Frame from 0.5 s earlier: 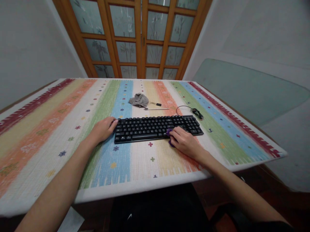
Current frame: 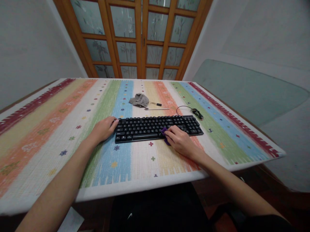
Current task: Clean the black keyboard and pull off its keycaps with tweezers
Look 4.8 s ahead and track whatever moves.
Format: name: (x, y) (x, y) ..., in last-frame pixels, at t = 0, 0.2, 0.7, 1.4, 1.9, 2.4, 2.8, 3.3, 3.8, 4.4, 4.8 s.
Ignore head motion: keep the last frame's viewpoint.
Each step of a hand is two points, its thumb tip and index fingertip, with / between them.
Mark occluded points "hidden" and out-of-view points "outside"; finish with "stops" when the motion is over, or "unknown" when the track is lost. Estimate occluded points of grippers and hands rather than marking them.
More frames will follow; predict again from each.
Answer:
purple cloth: (165, 131) (167, 135) (160, 131) (167, 133) (171, 134) (176, 133) (180, 137) (182, 135) (172, 128) (171, 133) (166, 133)
right hand: (167, 136)/(165, 138) (167, 136)/(166, 138) (162, 135)/(160, 136) (169, 136)/(166, 137) (174, 135)/(169, 136) (178, 133)/(174, 133) (183, 134)/(178, 134) (184, 134)/(179, 133) (173, 130)/(170, 131) (172, 134)/(169, 135) (167, 133)/(164, 134)

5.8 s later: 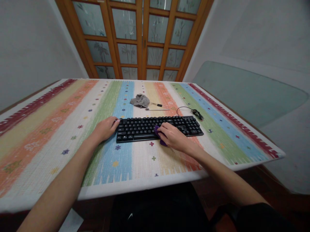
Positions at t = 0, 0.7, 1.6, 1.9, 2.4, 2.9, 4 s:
purple cloth: (158, 131) (144, 131) (128, 133) (127, 134) (122, 132) (120, 136) (122, 143)
right hand: (159, 133)/(157, 135) (149, 136)/(145, 138) (131, 137)/(130, 140) (130, 137)/(130, 141) (125, 137)/(125, 139) (122, 140)/(122, 140) (126, 147)/(127, 150)

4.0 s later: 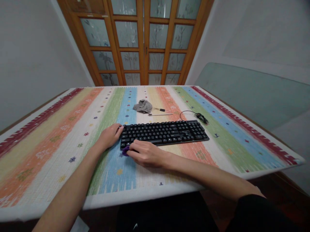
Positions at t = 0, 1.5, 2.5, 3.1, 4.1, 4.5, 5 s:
purple cloth: (125, 151) (169, 105) stops
left hand: (123, 127)/(123, 130) (123, 127)/(122, 131) (121, 127)/(122, 126) (122, 124)/(125, 123) (116, 119)/(125, 122) (119, 120)/(127, 123) (119, 122)/(127, 123)
right hand: (130, 155)/(131, 157) (169, 105)/(167, 105) (199, 116)/(196, 120) (199, 116)/(195, 118) (198, 117)/(193, 118) (195, 118)/(192, 120) (166, 111)/(166, 112)

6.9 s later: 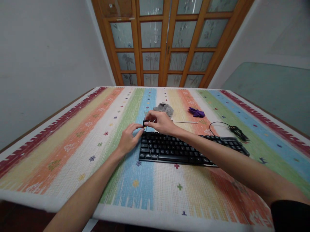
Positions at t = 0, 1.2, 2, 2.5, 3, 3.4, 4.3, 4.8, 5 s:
right hand: (144, 124)/(147, 123) (143, 124)/(148, 123) (142, 125)/(145, 124) (141, 127)/(144, 126) stops

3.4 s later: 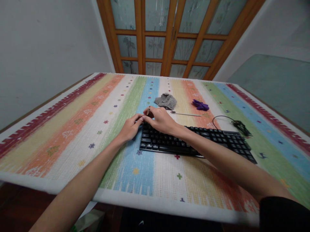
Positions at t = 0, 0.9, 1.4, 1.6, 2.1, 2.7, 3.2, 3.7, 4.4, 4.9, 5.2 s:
black-handled keycap tweezers: (148, 112) (149, 112) (147, 113) (148, 111) (147, 111) (154, 112) (152, 108) (152, 104) (150, 106) (153, 105) (159, 106)
black keycap: hidden hidden hidden hidden hidden hidden hidden (146, 120) (142, 117) (142, 115) (147, 119)
left hand: (144, 118)/(147, 120) (144, 119)/(147, 120) (145, 120)/(146, 122) (145, 121)/(147, 120) (148, 125)/(145, 119) (143, 124)/(147, 117) (144, 124)/(147, 118) (145, 122)/(147, 118) (144, 119)/(144, 117) (146, 118)/(144, 114) (151, 122)/(146, 116)
right hand: (143, 117)/(144, 117) (143, 116)/(145, 117) (143, 119)/(144, 118) (143, 118)/(145, 118) (142, 118)/(143, 118) (147, 117)/(149, 117) (144, 112)/(148, 113) (143, 106)/(149, 108) (141, 104)/(147, 106) (146, 103)/(149, 105) (154, 104)/(154, 106)

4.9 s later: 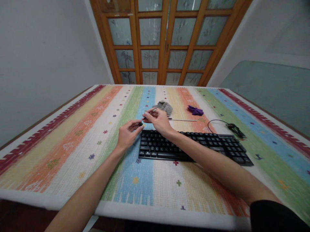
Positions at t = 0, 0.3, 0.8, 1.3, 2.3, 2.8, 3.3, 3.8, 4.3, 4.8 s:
black keyboard: (191, 146) (191, 146) (191, 146) (191, 146) (191, 146) (191, 146) (190, 146) (191, 152) (194, 162) (193, 163)
black-handled keycap tweezers: (149, 114) (154, 115) (194, 113) (249, 126) (258, 131) (253, 132) (244, 132) (250, 138) (258, 146) (251, 129)
black keycap: (140, 124) (145, 127) (144, 124) (145, 119) (145, 121) stops
left hand: (144, 127)/(142, 122) (149, 130)/(144, 124) (148, 127)/(146, 121) (147, 120)/(147, 119) (146, 124)/(146, 119) (145, 122)/(145, 118) (146, 120)/(146, 122) (147, 125)/(146, 125) (148, 134)/(148, 134) (148, 124)/(150, 128)
right hand: (143, 113)/(146, 114) (149, 113)/(150, 115) (194, 112)/(189, 114) (245, 124)/(238, 126) (251, 127)/(247, 130) (246, 126)/(246, 130) (240, 125)/(239, 130) (248, 131)/(244, 137) (254, 140)/(250, 143) (242, 130)/(236, 129)

